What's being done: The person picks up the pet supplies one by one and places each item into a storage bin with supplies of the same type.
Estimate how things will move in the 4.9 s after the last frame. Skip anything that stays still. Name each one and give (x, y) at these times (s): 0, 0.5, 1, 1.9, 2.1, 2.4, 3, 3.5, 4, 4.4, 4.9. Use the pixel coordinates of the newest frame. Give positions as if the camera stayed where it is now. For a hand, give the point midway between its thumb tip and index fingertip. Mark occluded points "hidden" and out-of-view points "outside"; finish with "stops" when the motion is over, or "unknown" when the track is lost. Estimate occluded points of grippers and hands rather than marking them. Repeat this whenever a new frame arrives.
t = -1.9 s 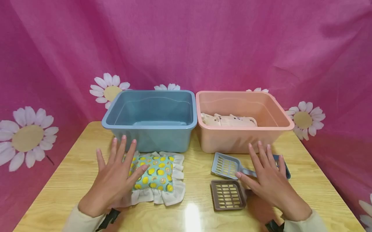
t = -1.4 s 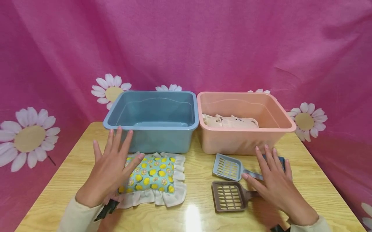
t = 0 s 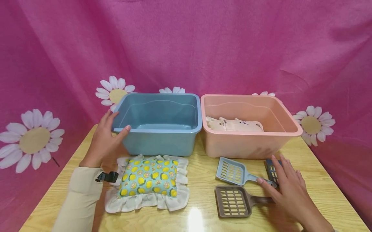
dark blue litter scoop: (273, 171) (273, 171) (273, 171) (273, 171) (273, 171) (273, 171) (283, 181) (284, 179) (287, 178) (287, 176) (288, 174)
right hand: (264, 164) (271, 165) (274, 168) (288, 182) (287, 187) (287, 191) (287, 194) (291, 190) (299, 188) (301, 187) (303, 186)

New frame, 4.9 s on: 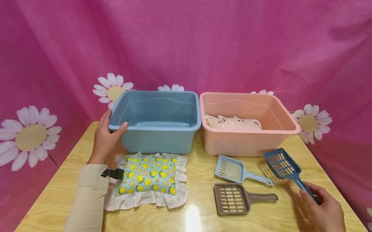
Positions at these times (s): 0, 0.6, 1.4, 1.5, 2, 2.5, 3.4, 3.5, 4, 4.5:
dark blue litter scoop: (288, 171) (283, 169) (273, 167) (271, 165) (256, 152) (245, 141) (229, 126) (227, 124) (210, 115) (195, 109)
right hand: (300, 183) (295, 181) (288, 179) (285, 176) (272, 163) (261, 151) (245, 135) (243, 132) (228, 122) (214, 114)

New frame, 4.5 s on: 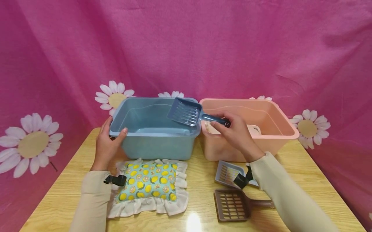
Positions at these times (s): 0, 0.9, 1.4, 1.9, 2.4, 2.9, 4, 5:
dark blue litter scoop: (195, 115) (170, 111) (165, 114) (162, 118) (163, 125) (164, 129) (161, 131) (161, 131)
right hand: (213, 119) (188, 112) (182, 114) (178, 116) (176, 121) (176, 125) (175, 125) (174, 120)

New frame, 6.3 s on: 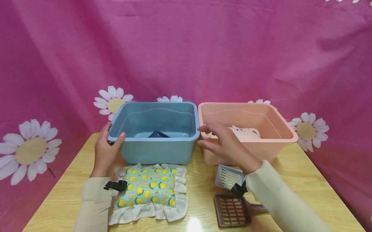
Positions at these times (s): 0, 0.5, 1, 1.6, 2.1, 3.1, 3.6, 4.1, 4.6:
right hand: (200, 136) (217, 148) (232, 157) (241, 163) (247, 166) (251, 172) (252, 176) (253, 179) (252, 182)

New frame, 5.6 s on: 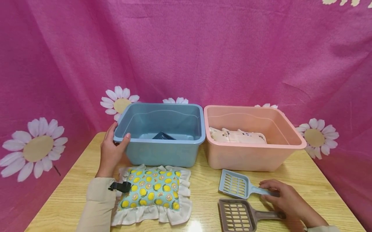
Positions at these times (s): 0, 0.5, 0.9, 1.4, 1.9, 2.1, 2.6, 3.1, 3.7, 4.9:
light blue litter scoop: (245, 187) (246, 186) (247, 186) (244, 183) (241, 180) (240, 180) (238, 180) (233, 175) (222, 162) (205, 141)
right hand: (258, 189) (260, 186) (260, 186) (259, 182) (257, 180) (256, 180) (255, 179) (252, 174) (242, 162) (224, 143)

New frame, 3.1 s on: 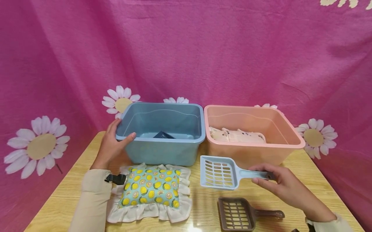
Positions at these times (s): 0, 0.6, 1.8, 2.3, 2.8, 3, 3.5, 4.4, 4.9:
light blue litter scoop: (232, 173) (221, 160) (205, 140) (202, 135) (199, 131) (196, 130) (192, 126) (179, 120) (175, 120)
right hand: (251, 172) (241, 161) (224, 142) (220, 138) (216, 135) (214, 133) (210, 130) (197, 123) (194, 122)

